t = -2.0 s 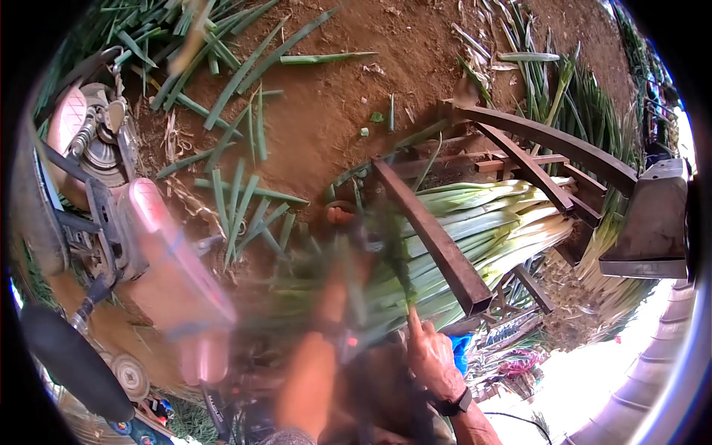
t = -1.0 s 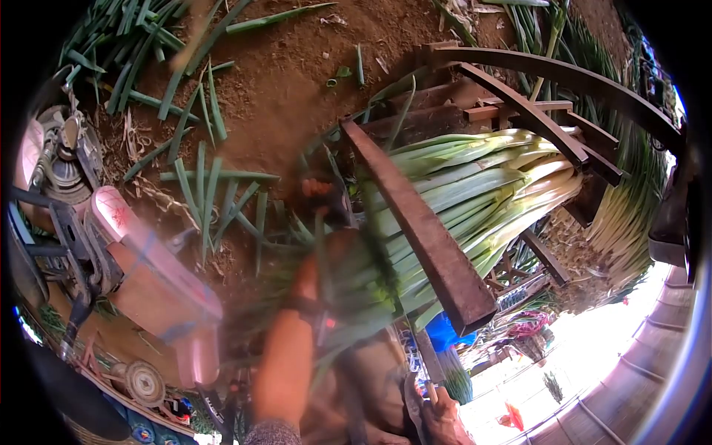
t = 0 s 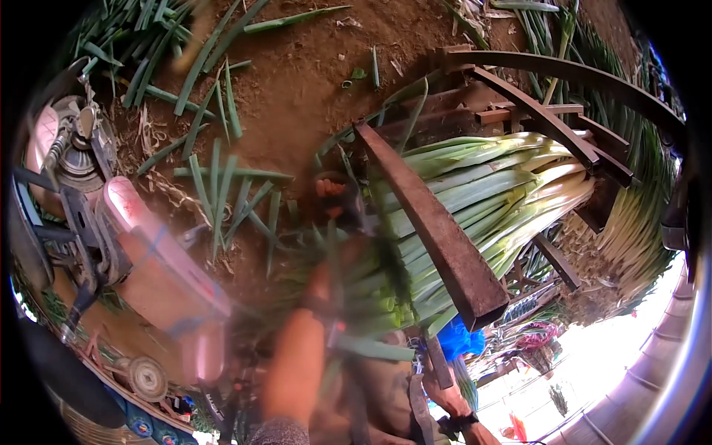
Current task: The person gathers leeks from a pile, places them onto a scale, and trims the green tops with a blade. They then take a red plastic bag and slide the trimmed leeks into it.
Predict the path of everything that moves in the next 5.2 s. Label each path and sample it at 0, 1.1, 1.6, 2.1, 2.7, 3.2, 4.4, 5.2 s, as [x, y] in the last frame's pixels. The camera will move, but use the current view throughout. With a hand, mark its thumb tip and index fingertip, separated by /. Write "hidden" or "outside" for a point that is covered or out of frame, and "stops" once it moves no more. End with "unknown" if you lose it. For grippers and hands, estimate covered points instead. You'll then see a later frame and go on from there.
long knife with wooden handle: hidden hidden hidden hidden [104, 229] [415, 437] [548, 383] [540, 369]
bunch of green leek tops: [339, 295] [341, 295] [334, 289] [112, 380] hidden hidden hidden hidden
left hand: [354, 239]/[360, 226] [356, 258]/[358, 245] [339, 259]/[340, 245] unknown
right hand: [425, 372]/[423, 370] [408, 352]/[409, 341] [387, 372]/[378, 358] [272, 428]/[274, 428] [252, 429]/[251, 397] outside/[460, 435] [537, 414]/[543, 401] [524, 411]/[525, 396]

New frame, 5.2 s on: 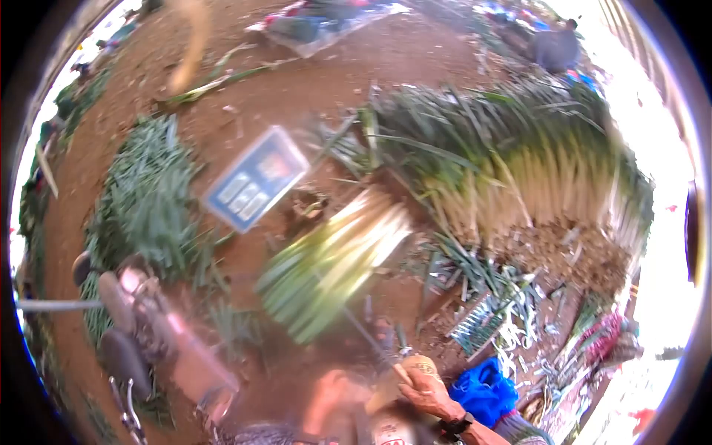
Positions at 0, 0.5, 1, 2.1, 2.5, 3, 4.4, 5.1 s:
long knife with wooden handle: [369, 337] [453, 280] [496, 246] [499, 233] [501, 212] [422, 148] [441, 143] [506, 191]
single leek: [370, 139] [370, 139] [370, 139] [370, 139] [370, 139] [370, 139] [416, 164] [442, 179]
left hand: [346, 380]/[344, 373] [358, 375]/[355, 371] [414, 348]/[408, 346] [426, 310]/[418, 311] [464, 276]/[456, 279] [430, 307]/[426, 309] [433, 276]/[428, 274] [458, 175]/[455, 181]
right hand: [404, 386]/[403, 375] [444, 357]/[439, 345] [511, 295]/[506, 307] [513, 263]/[512, 266] [514, 232]/[514, 234] [442, 179]/[442, 183] [449, 182]/[451, 183] [537, 246]/[533, 246]

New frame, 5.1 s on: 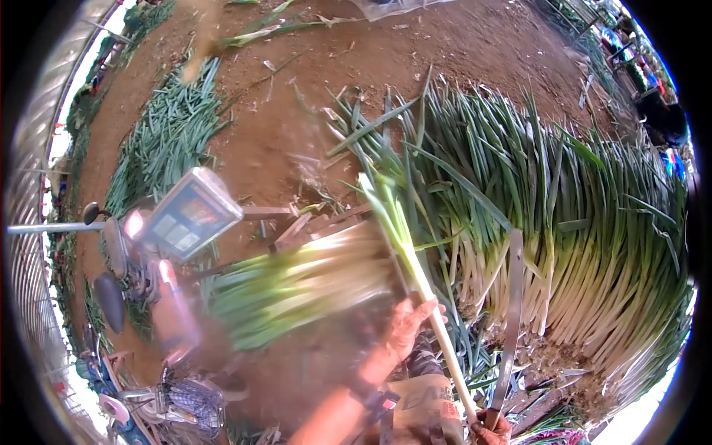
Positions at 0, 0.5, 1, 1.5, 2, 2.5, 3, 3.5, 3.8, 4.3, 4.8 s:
long knife with wooden handle: [512, 328] [522, 305] [487, 328] [482, 325] [443, 331] [444, 336] [446, 331] [361, 330] [275, 405] outside outside
single leek: [423, 284] [305, 338] [278, 296] [289, 287] [285, 288] [285, 288] [285, 288] hidden hidden hidden hidden
left hand: [436, 304]/[436, 300] [304, 342]/[308, 339] [252, 302]/[258, 298] [287, 288]/[296, 290] [293, 354]/[297, 352] [334, 405]/[333, 400] [335, 409]/[337, 401] [337, 425]/[335, 413] [329, 444]/[329, 433] outside outside
right hand: [481, 425]/[481, 417] [484, 393]/[486, 380] [460, 409]/[464, 399] [446, 416]/[458, 400] [426, 416]/[430, 415] [433, 412]/[436, 410] [435, 406]/[437, 414] [443, 385]/[435, 372] [344, 436]/[326, 423] outside outside

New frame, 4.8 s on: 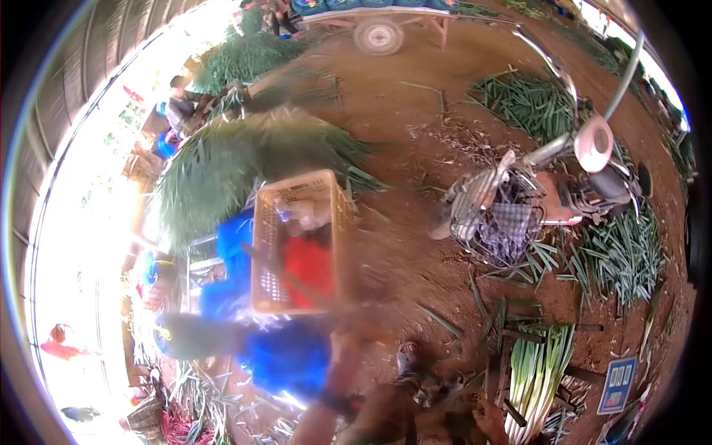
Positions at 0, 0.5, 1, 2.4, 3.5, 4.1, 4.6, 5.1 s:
long knife with wooden handle: [306, 290] [292, 283] [291, 240] [304, 246] stops
red plastic bag: [308, 270] [308, 270] [308, 270] [316, 269] [323, 277] [308, 258] [360, 316] [485, 359]
left hand: [362, 327]/[365, 323] [336, 290]/[338, 291] [329, 241]/[337, 242] [319, 277]/[316, 273] [319, 282]/[317, 282] [310, 294]/[307, 291] [386, 369]/[395, 362] [470, 399]/[478, 384]
right hand: [472, 411]/[477, 402] [489, 379]/[492, 375] [459, 375]/[463, 375] [418, 362]/[423, 361] [415, 352]/[418, 351] [371, 315]/[376, 308] [410, 334]/[410, 330] [497, 377]/[496, 374]

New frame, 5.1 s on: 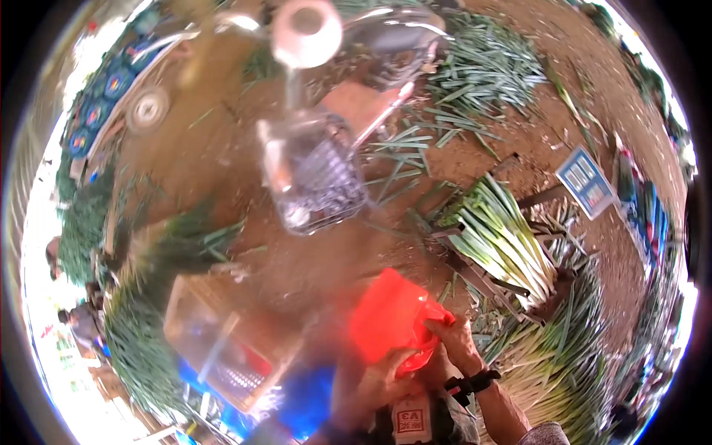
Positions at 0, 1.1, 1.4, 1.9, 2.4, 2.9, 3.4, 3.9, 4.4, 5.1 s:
red plastic bag: [397, 320] [370, 316] [378, 324] [403, 319] [427, 297] [469, 332] [537, 328] [542, 329] [560, 319] [564, 322]
red plastic bag: hidden [265, 361] [250, 381] [259, 345] [259, 345] hidden hidden hidden hidden hidden
left hand: [411, 372]/[410, 350] [241, 406]/[242, 404] [231, 413]/[224, 408] [254, 353]/[248, 345] [391, 322]/[405, 309] [468, 324]/[465, 322] [526, 351]/[530, 343] [529, 315]/[519, 313] [561, 305]/[588, 285] [574, 299]/[579, 296]
right hand: [428, 324]/[426, 318] [431, 322]/[430, 325] [424, 320]/[423, 320] [429, 323]/[426, 319] [419, 360]/[417, 347] [483, 381]/[481, 367] [555, 358]/[546, 354] [559, 358]/[556, 358] [547, 339]/[545, 333] [561, 340]/[560, 339]

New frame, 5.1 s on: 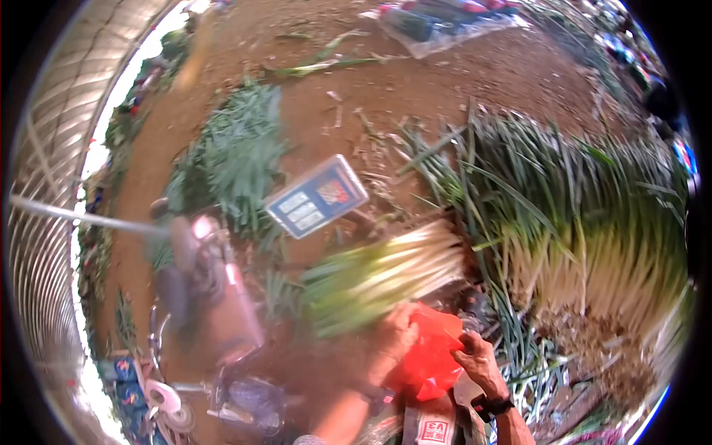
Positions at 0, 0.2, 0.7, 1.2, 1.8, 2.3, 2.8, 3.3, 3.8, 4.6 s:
red plastic bag: [428, 348] [445, 335] [459, 293] [406, 316] [399, 323] [385, 318] [395, 307] [416, 305] [428, 307] [455, 279]
rusty metal end plate with two prongs: [467, 247] [467, 247] [467, 247] [467, 247] [467, 247] [467, 247] [467, 247] [463, 246] [523, 224] [589, 231]
left hand: [414, 320]/[417, 310] [425, 308]/[429, 296] [407, 311]/[407, 302] [350, 339]/[351, 331] [344, 336]/[343, 336] [337, 335]/[335, 333] [355, 341]/[353, 331] [380, 334]/[379, 334] [386, 336]/[383, 336] [430, 295]/[430, 287]
right hand: [454, 351]/[458, 344] [479, 327]/[480, 320] [506, 304]/[507, 297] [486, 316]/[487, 313] [489, 306]/[488, 306] [480, 313]/[483, 308] [492, 275]/[497, 279] [470, 253]/[474, 254] [535, 230]/[538, 231] [583, 231]/[583, 239]

